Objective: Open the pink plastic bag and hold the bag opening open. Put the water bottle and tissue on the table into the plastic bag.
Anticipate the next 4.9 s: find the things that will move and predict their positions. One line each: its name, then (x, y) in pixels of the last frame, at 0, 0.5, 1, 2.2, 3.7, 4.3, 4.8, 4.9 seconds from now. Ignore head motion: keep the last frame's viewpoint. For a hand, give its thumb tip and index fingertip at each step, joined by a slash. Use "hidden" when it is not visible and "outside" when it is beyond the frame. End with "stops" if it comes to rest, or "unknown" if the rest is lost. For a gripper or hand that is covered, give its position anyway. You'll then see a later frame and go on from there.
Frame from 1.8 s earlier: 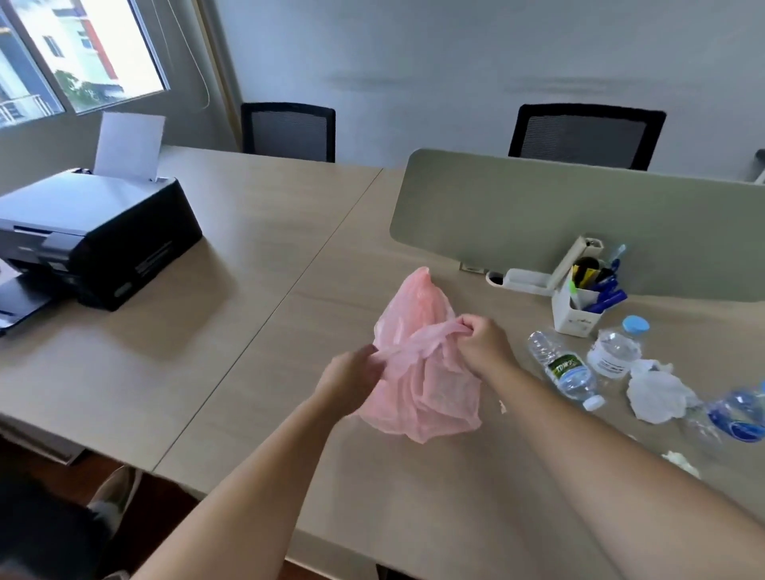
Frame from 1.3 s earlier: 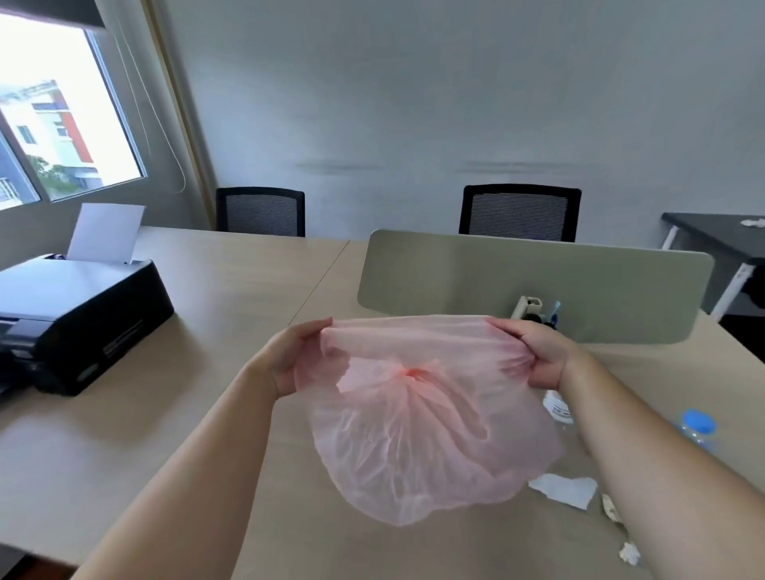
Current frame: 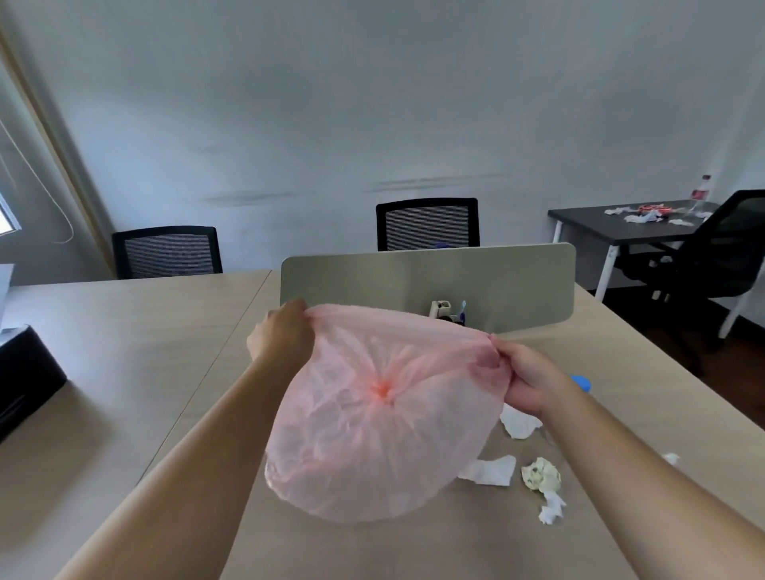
pink plastic bag: (382, 409) (407, 439) (418, 405) (428, 400) (365, 377) (363, 388) (358, 380) (360, 387)
water bottle with white label and blue cap: (477, 390) (477, 390) hidden hidden (403, 342) (333, 398) stops
water bottle with green label and white cap: (457, 419) (457, 419) (457, 419) (457, 419) (457, 419) (457, 419) (442, 405) (442, 405)
left hand: (291, 325)/(304, 321) (395, 316)/(398, 320) (335, 339)/(333, 340) (326, 314)/(357, 311) (329, 349)/(318, 292) (299, 344)/(273, 291) (305, 356)/(286, 302) (311, 371)/(298, 313)
right hand: (485, 339)/(469, 343) (465, 274)/(471, 281) (495, 328)/(473, 345) (529, 325)/(511, 331) (435, 308)/(432, 310) (394, 365)/(381, 355) (437, 426)/(449, 388) (442, 428)/(449, 392)

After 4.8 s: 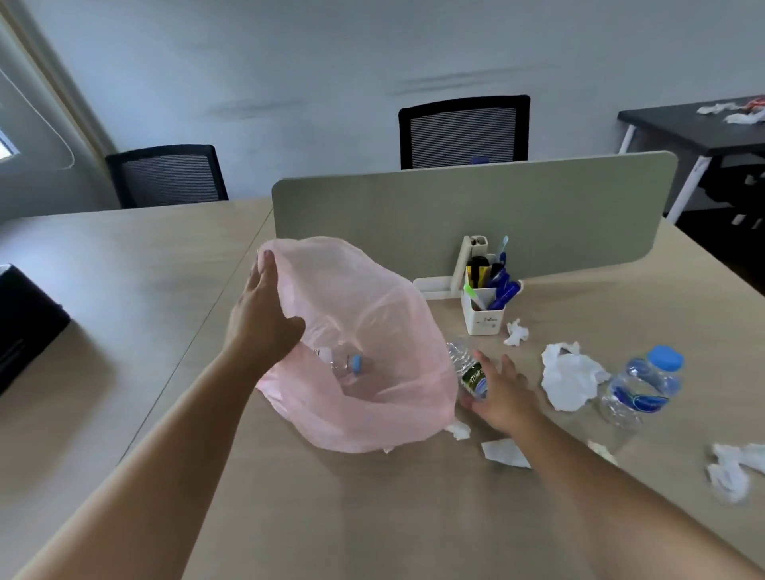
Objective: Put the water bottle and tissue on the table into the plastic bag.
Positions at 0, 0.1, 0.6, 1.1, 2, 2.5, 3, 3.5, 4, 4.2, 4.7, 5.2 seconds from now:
pink plastic bag: (359, 349) (362, 357) (360, 366) (348, 372) (346, 350) (341, 347) (341, 363) (332, 380) (312, 349) (297, 353) (307, 354) (404, 332)
water bottle with green label and white cap: (469, 371) (468, 370) (432, 349) (427, 371) stops
long flat white tissue: (507, 452) (507, 452) (507, 452) (478, 451) (426, 449) (371, 446) (408, 498) (322, 387) hidden hidden hidden hidden
left hand: (291, 317)/(262, 245) (299, 336)/(279, 260) (304, 349)/(292, 264) (294, 355)/(270, 278) (277, 306)/(248, 246) (274, 324)/(247, 256) (272, 354)/(253, 280) (285, 375)/(270, 297) (208, 323)/(166, 268) (189, 326)/(145, 271) (220, 341)/(190, 277) (310, 330)/(282, 249)
right hand: (461, 394)/(478, 348) (467, 396)/(477, 352) (445, 361)/(429, 328) (358, 379)/(354, 360) (445, 454)/(442, 451) (388, 445)/(386, 458) (422, 479)/(418, 489) (331, 402)/(319, 361) (454, 390)/(436, 370) (415, 431)/(409, 405) (404, 353)/(390, 346) (510, 308)/(499, 315)

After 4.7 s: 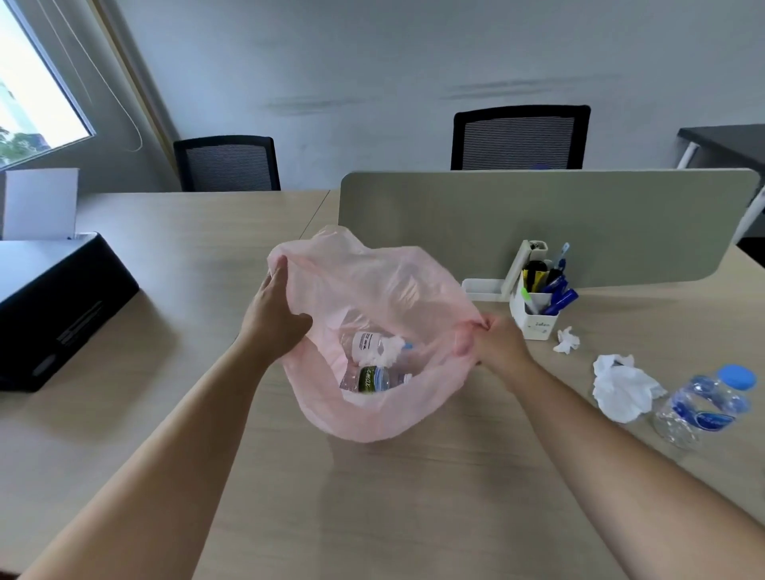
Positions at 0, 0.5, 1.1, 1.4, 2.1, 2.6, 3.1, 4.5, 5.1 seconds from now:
pink plastic bag: (377, 335) (479, 323) (555, 363) (562, 365) (545, 372) (548, 388) (554, 378) (529, 380) (545, 374)
water bottle with blue label and blue cap: (703, 407) (703, 407) (726, 413) (692, 322) (494, 411) stops
large crumpled white tissue: (624, 389) (624, 389) (624, 389) (624, 389) (624, 389) (624, 389) (624, 389) (617, 389) (646, 303)
crumpled yellowish tissue: (649, 474) (649, 474) (649, 474) (649, 474) (649, 474) (653, 498) (577, 329) hidden hidden
small crumpled white tissue: (663, 515) (663, 515) (663, 515) (663, 515) (663, 515) (629, 444) (590, 362) hidden hidden
left hand: (300, 314)/(278, 253) (389, 311)/(372, 233) (475, 347)/(464, 268) (480, 351)/(466, 270) (475, 348)/(457, 268) (491, 367)/(477, 289) (493, 350)/(466, 271) (480, 355)/(457, 290) (491, 347)/(463, 278)
right hand: (466, 344)/(453, 336) (580, 310)/(567, 316) (708, 380)/(714, 375) (700, 266)/(704, 268) (715, 384)/(688, 376) (663, 512)/(636, 490) (567, 347)/(559, 326) (626, 389)/(620, 385) (657, 305)/(648, 294)

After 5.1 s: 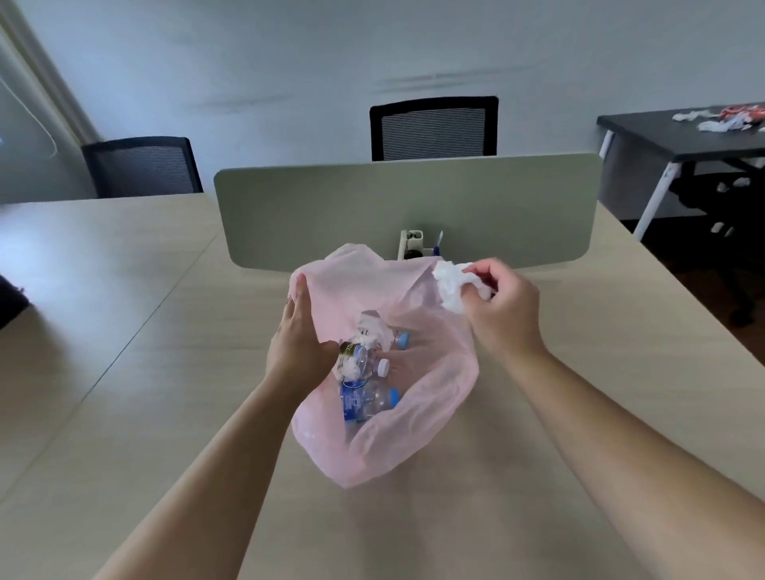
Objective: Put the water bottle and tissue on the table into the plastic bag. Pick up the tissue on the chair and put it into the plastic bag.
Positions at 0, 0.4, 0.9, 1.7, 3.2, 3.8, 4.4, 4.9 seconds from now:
pink plastic bag: (382, 361) (353, 345) (315, 380) (319, 370) (441, 368) stops
large crumpled white tissue: (457, 285) (349, 384) (349, 384) (349, 384) (349, 384) hidden hidden hidden
left hand: (328, 339)/(297, 271) (243, 315)/(212, 251) (204, 341)/(166, 281) (241, 339)/(196, 259) (350, 383)/(351, 285) outside outside unknown
right hand: (470, 286)/(461, 276) (419, 240)/(413, 250) (442, 340)/(434, 328) (356, 378)/(352, 372) (543, 319)/(553, 286) outside outside unknown

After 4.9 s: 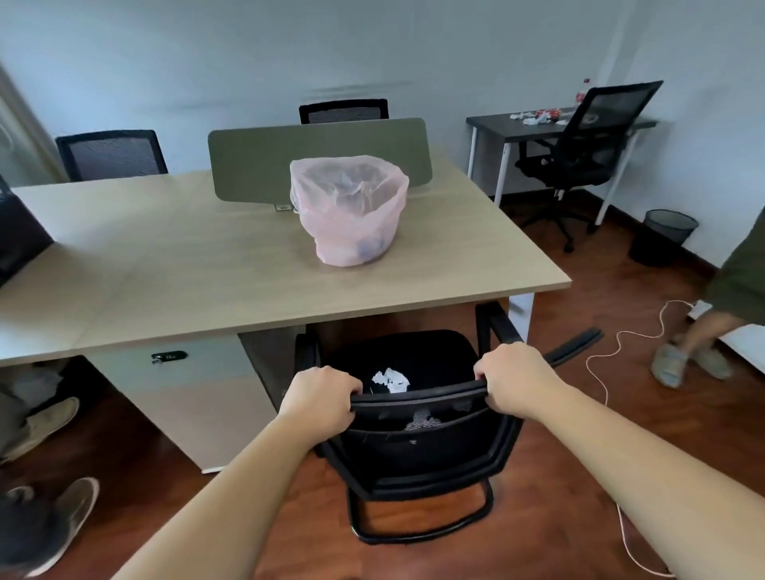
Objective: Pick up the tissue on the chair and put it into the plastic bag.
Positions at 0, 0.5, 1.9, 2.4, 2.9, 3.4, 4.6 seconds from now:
black mesh-back chair: (412, 431) (421, 464) (409, 462) stops
large torn white tissue: (391, 380) (391, 380) (391, 380) (391, 380) (386, 412) (396, 416) hidden
left hand: (348, 402)/(357, 399) (412, 424)/(402, 407) (426, 360)/(414, 360) (435, 410)/(413, 411) (444, 415)/(405, 434) (449, 422)/(442, 426) (352, 184)/(337, 180)
right hand: (493, 386)/(487, 387) (491, 448)/(482, 420) (479, 332)/(472, 339) (417, 371)/(405, 375) (397, 418)/(367, 408) (399, 402)/(401, 409) (365, 196)/(346, 181)

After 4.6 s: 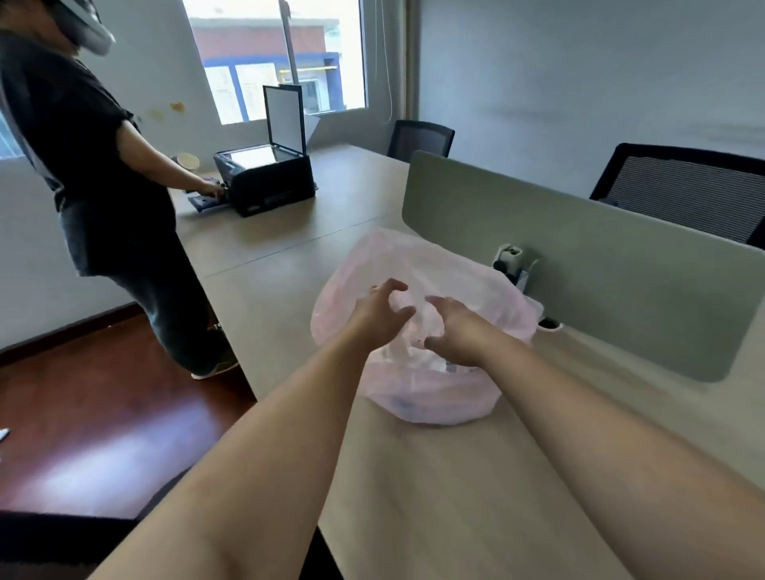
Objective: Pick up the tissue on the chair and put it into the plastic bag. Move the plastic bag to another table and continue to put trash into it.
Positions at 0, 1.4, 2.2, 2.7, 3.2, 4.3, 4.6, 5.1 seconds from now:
pink plastic bag: (421, 329) (421, 329) (421, 329) (421, 329) (433, 323) (605, 357) outside outside
black mesh-back chair: (108, 544) outside outside outside (197, 498) (197, 498) hidden hidden
left hand: (412, 305)/(406, 285) outside (135, 491)/(143, 461) (195, 457)/(197, 450) (344, 337)/(327, 310) (443, 338)/(475, 292) outside outside
right hand: (422, 336)/(430, 292) outside outside outside (461, 330)/(463, 337) outside unknown

